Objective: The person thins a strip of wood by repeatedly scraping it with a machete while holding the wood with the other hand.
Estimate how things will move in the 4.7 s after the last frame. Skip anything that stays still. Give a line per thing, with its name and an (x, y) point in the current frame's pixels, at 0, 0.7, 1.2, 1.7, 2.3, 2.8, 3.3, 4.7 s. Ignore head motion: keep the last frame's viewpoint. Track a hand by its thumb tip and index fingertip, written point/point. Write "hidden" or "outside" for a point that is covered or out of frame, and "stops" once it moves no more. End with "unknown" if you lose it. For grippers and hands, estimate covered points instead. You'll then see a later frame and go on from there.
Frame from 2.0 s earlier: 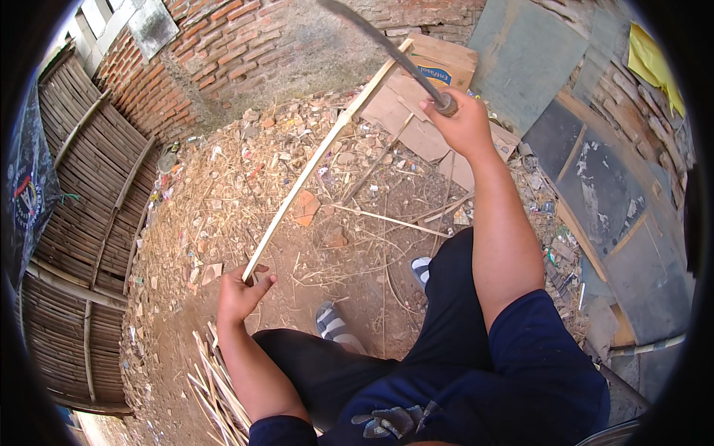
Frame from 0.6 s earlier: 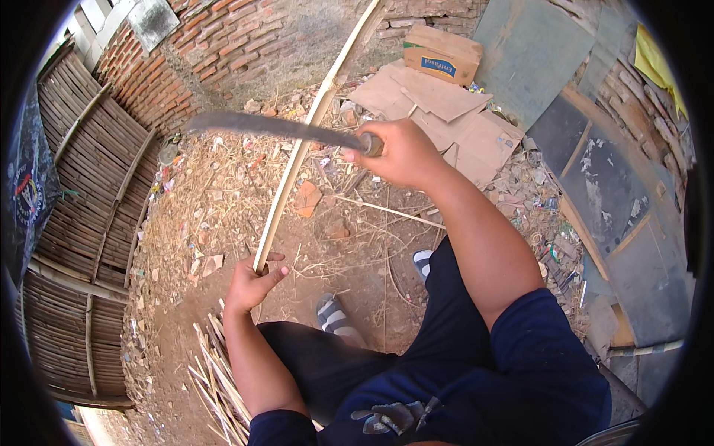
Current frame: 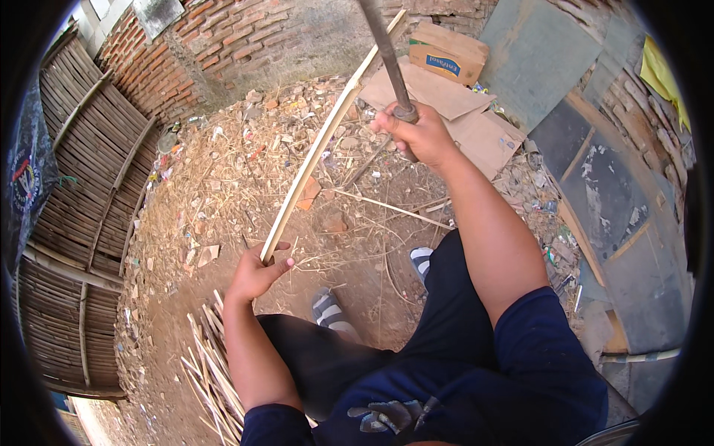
machete: (388, 58) (403, 70) (311, 126) (339, 103) (349, 98) (368, 75) (320, 123) (326, 117)
long pale wood strip: (322, 138) (321, 164) (298, 160) (282, 163) (267, 165) (274, 168) (274, 165) (280, 166)
left hand: (294, 263)/(286, 248) (274, 238)/(261, 222) (260, 241)/(254, 228) (238, 241)/(232, 225) (229, 242)/(221, 224) (232, 242)/(224, 225) (231, 242)/(223, 225) (239, 245)/(235, 235)
right hand: (377, 115)/(381, 122) (369, 106)/(369, 113) (369, 151)/(381, 131) (390, 133)/(403, 122) (396, 133)/(409, 119) (404, 118)/(419, 111) (379, 143)/(389, 129) (385, 136)/(393, 122)

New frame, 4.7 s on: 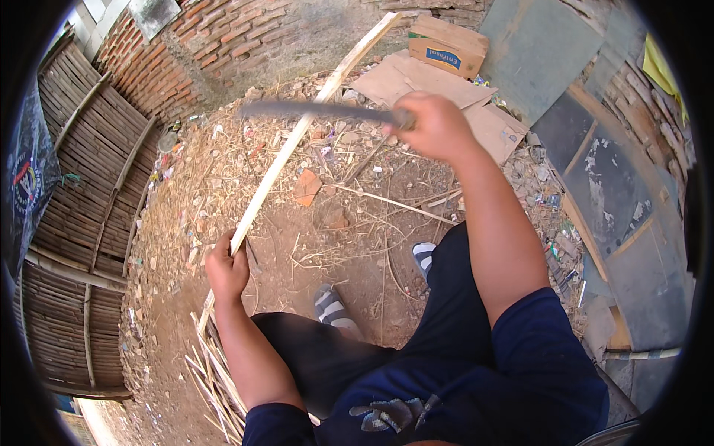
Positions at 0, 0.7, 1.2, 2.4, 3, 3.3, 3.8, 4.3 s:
machete: (326, 110) (294, 165) (299, 163) (346, 96) (319, 116) (328, 92) (323, 93) (386, 73)
long pale wood strip: (280, 161) (284, 153) (283, 170) (281, 173) (277, 171) (297, 170) (310, 183) (334, 172)
left hand: (239, 242)/(236, 231) (251, 233)/(247, 222) (250, 236)/(245, 220) (247, 235)/(241, 220) (249, 235)/(244, 220) (264, 229)/(258, 215) (274, 233)/(266, 213) (289, 246)/(261, 216)
right hand: (386, 129)/(395, 114) (357, 168)/(364, 147) (359, 178)/(367, 159) (385, 135)/(397, 118) (374, 142)/(383, 128) (342, 155)/(348, 153) (326, 151)/(330, 153) (374, 114)/(377, 122)

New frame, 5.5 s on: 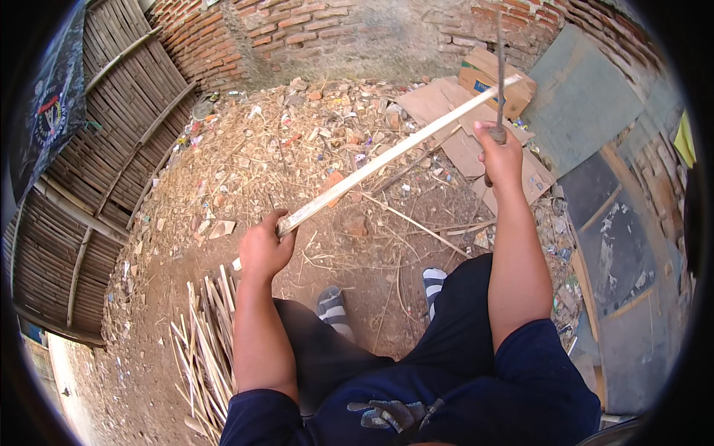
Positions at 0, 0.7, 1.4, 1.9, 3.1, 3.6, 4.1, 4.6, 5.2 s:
machete: (501, 89) (360, 134) (353, 145) (337, 181) (412, 98) (384, 119) (341, 191) (406, 108) (415, 89)
long pale wood strip: (377, 164) (361, 147) (374, 138) (388, 143) (385, 138) (392, 142) (408, 143) (383, 136) (371, 137)
left hand: (291, 231)/(284, 213) (300, 222)/(290, 211) (302, 220)/(293, 207) (300, 222)/(293, 203) (305, 220)/(296, 211) (308, 223)/(301, 214) (315, 228)/(308, 218) (307, 224)/(301, 216) (300, 221)/(292, 211)
right hand: (473, 123)/(479, 128) (399, 170)/(411, 161) (408, 173)/(413, 161) (400, 186)/(405, 174) (437, 149)/(446, 145) (426, 159)/(434, 149) (402, 193)/(407, 177) (426, 162)/(432, 157) (430, 149)/(440, 143)

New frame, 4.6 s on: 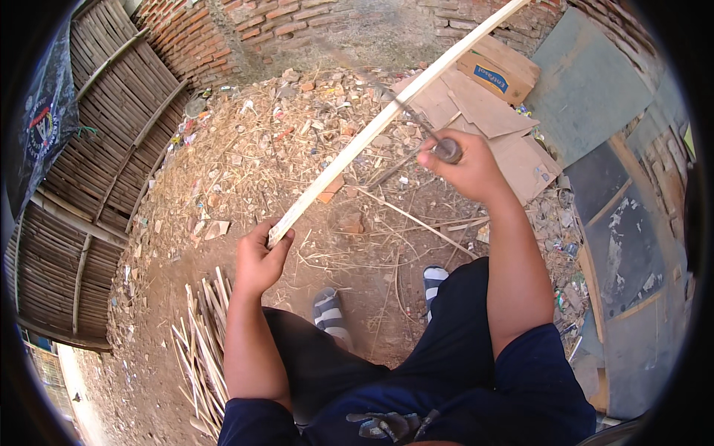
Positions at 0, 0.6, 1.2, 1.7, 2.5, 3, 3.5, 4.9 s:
machete: (393, 98) (402, 76) (309, 172) (300, 205) (269, 213) (268, 169) (338, 89) (396, 61)
long pale wood strip: (370, 130) (356, 132) (359, 137) (376, 118) (327, 128) (290, 138) (295, 133) (299, 134)
left hand: (290, 232)/(284, 223) (281, 229)/(273, 218) (293, 226)/(281, 211) (291, 226)/(281, 212) (262, 229)/(252, 218) (253, 229)/(242, 222) (255, 227)/(246, 222) (257, 227)/(248, 221)
right hand: (418, 160)/(426, 153) (422, 145)/(434, 137) (378, 194)/(389, 178) (367, 212)/(378, 193) (336, 211)/(343, 194) (326, 194)/(338, 176) (369, 152)/(389, 143) (419, 127)/(435, 120)

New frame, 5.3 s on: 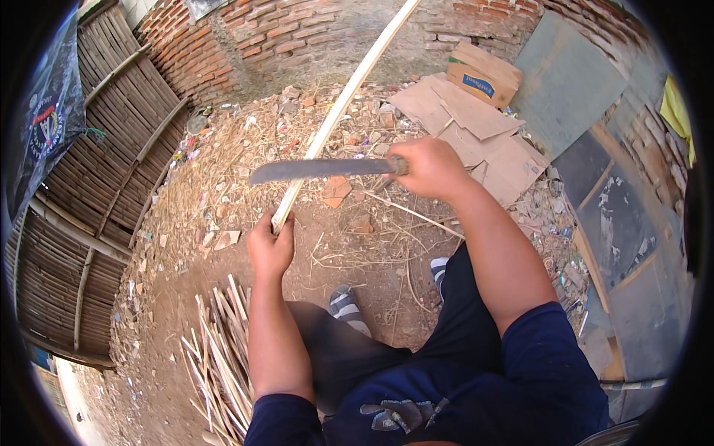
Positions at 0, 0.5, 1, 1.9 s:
machete: (329, 167) (383, 81) (362, 107) (394, 75)
long pale wood strip: (327, 128) (341, 131) (349, 136) (333, 135)
right hand: (386, 174)/(394, 160) (412, 132)/(424, 123) (406, 144)/(413, 135) (410, 130)/(422, 125)

